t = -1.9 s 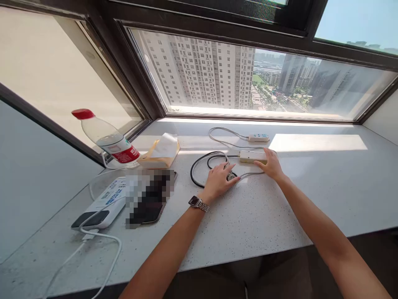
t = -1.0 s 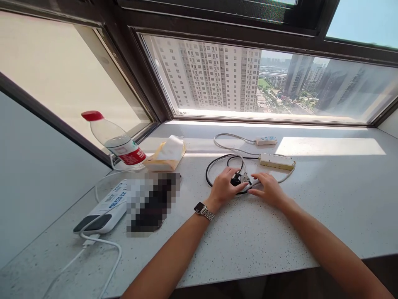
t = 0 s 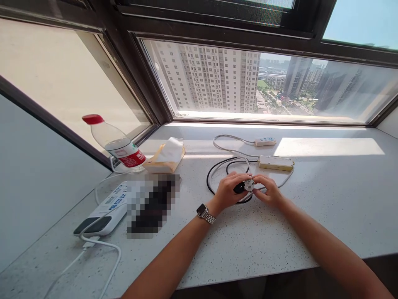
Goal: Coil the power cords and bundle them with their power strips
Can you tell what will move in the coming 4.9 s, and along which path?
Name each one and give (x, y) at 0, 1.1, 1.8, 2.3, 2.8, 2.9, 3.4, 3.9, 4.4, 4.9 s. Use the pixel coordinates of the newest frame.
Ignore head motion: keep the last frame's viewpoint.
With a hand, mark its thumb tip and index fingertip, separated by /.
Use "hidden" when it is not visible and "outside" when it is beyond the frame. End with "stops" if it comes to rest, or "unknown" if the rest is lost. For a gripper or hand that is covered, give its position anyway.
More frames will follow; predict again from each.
black and grey power cords: (235, 176) (201, 80) (300, 172) (258, 161) (238, 173) (239, 174) (231, 173) (243, 163) (247, 162) (242, 173)
left hand: (249, 189)/(252, 180) outside (246, 148)/(244, 147) (231, 142)/(231, 142) (232, 149)/(232, 149) (236, 146)/(234, 147) (201, 117)/(199, 125) (199, 111)/(196, 124) (175, 111)/(172, 127) (173, 106)/(167, 121)
right hand: (254, 188)/(252, 187) (276, 179)/(286, 178) (361, 193)/(371, 197) (253, 184)/(260, 158) (240, 195)/(247, 206) (241, 197)/(248, 206) (271, 208)/(280, 211) (292, 193)/(298, 201) (317, 183)/(314, 186) (314, 195)/(311, 175)

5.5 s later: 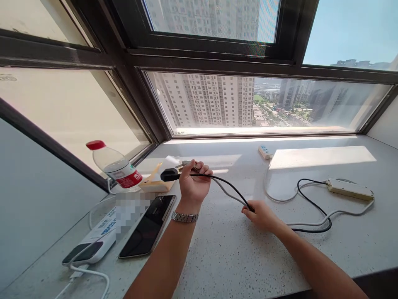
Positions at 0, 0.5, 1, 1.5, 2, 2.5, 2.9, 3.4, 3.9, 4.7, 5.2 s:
black and grey power cords: (226, 186) (235, 191) (241, 190) (242, 186) (242, 188) (239, 188) (238, 183) (239, 187) (237, 195) (218, 193) (258, 202)
left hand: (195, 158)/(192, 167) (191, 170)/(186, 178) (192, 171)/(191, 172) (201, 172)/(198, 168) (190, 171)/(199, 171) (191, 172)/(184, 167) (190, 167)/(198, 166) (186, 167)/(187, 176) (168, 169)/(168, 179) (170, 144)/(162, 161) (264, 227)/(253, 222)
right hand: (242, 210)/(243, 215) (279, 203)/(284, 206) (291, 200)/(303, 204) (292, 199)/(300, 204) (292, 200)/(298, 205) (293, 199)/(294, 205) (296, 197)/(297, 201) (298, 195)/(295, 199) (297, 206)/(306, 212) (253, 234)/(263, 235) (274, 169)/(282, 174)

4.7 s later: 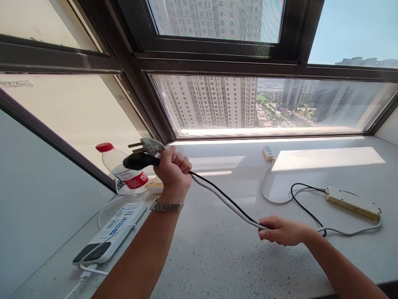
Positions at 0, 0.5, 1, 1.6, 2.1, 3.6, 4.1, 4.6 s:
black and grey power cords: (223, 196) (263, 206) (265, 192) (262, 202) (259, 214) (171, 129) (167, 83) (161, 27)
cream-yellow power strip: (353, 203) (353, 203) (353, 203) (353, 203) (353, 203) (230, 211) (258, 197) (324, 163)
left hand: (177, 147)/(169, 163) (269, 231)/(258, 226) (275, 198)/(270, 201) (265, 178)/(256, 183) (278, 191)/(271, 184) (201, 24)/(193, 23) unknown
right hand: (258, 238)/(268, 240) (279, 172)/(288, 177) (289, 161)/(292, 168) (294, 165)/(298, 182) (280, 175)/(268, 169) (257, 212)/(247, 209) (223, 225)/(226, 221) (250, 143)/(258, 142)

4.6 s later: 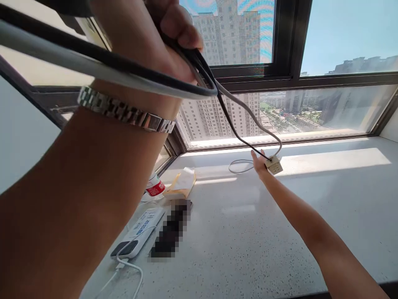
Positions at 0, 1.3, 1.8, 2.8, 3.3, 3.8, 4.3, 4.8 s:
black and grey power cords: (180, 83) (222, 194) (198, 193) (239, 191) (264, 214) (272, 225) (268, 217) (245, 198)
cream-yellow power strip: (274, 165) (324, 221) (324, 221) hidden hidden hidden hidden (263, 200)
left hand: outside (239, 171)/(238, 170) (219, 166)/(216, 167) (231, 164)/(229, 168) (269, 187)/(269, 188) (280, 200)/(284, 193) (268, 184)/(266, 190) (255, 172)/(251, 178)
right hand: (251, 150)/(259, 149) (245, 216)/(247, 189) (256, 192)/(261, 197) (263, 193)/(286, 195) (289, 177)/(277, 187) (301, 175)/(285, 181) (294, 168)/(275, 163) (255, 203)/(246, 177)

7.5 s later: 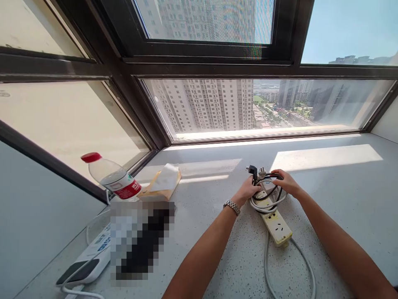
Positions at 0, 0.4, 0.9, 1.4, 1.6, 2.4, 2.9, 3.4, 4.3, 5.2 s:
black and grey power cords: (267, 191) (274, 192) (272, 189) (272, 186) (273, 185) (272, 185) (271, 183) (271, 183) (262, 180) (262, 179)
cream-yellow power strip: (274, 218) (283, 222) stops
left hand: (261, 188)/(261, 180) (266, 190)/(263, 181) (269, 197)/(258, 184) (290, 218)/(279, 196) (293, 215)/(282, 194) (273, 203)/(263, 190) (269, 206)/(263, 192) (268, 202)/(263, 192) (285, 197)/(283, 187) (277, 192)/(275, 181)
right hand: (273, 180)/(270, 173) (271, 179)/(271, 170) (268, 178)/(270, 167) (274, 175)/(273, 166) (273, 174)/(276, 165) (276, 176)/(285, 168) (277, 179)/(281, 171) (279, 177)/(281, 170) (276, 176)/(276, 168) (282, 178)/(279, 168)

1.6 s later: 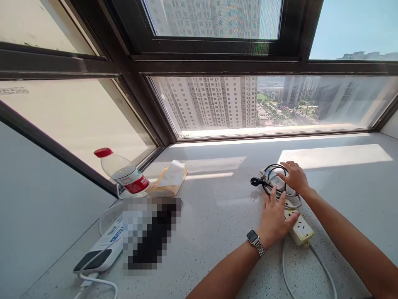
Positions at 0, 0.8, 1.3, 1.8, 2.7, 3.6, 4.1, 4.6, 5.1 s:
black and grey power cords: (277, 184) (277, 184) (276, 182) (275, 181) (267, 179) stops
left hand: (298, 214)/(287, 193) (278, 201)/(268, 188) (273, 205)/(268, 191) (272, 201)/(268, 190) (290, 196)/(288, 185) (282, 191)/(280, 179) (278, 187)/(277, 179) stops
right hand: (278, 172)/(280, 163) (281, 174)/(290, 166) (282, 177)/(286, 170) (285, 176)/(286, 169) (281, 175)/(281, 167) (288, 176)/(284, 167) stops

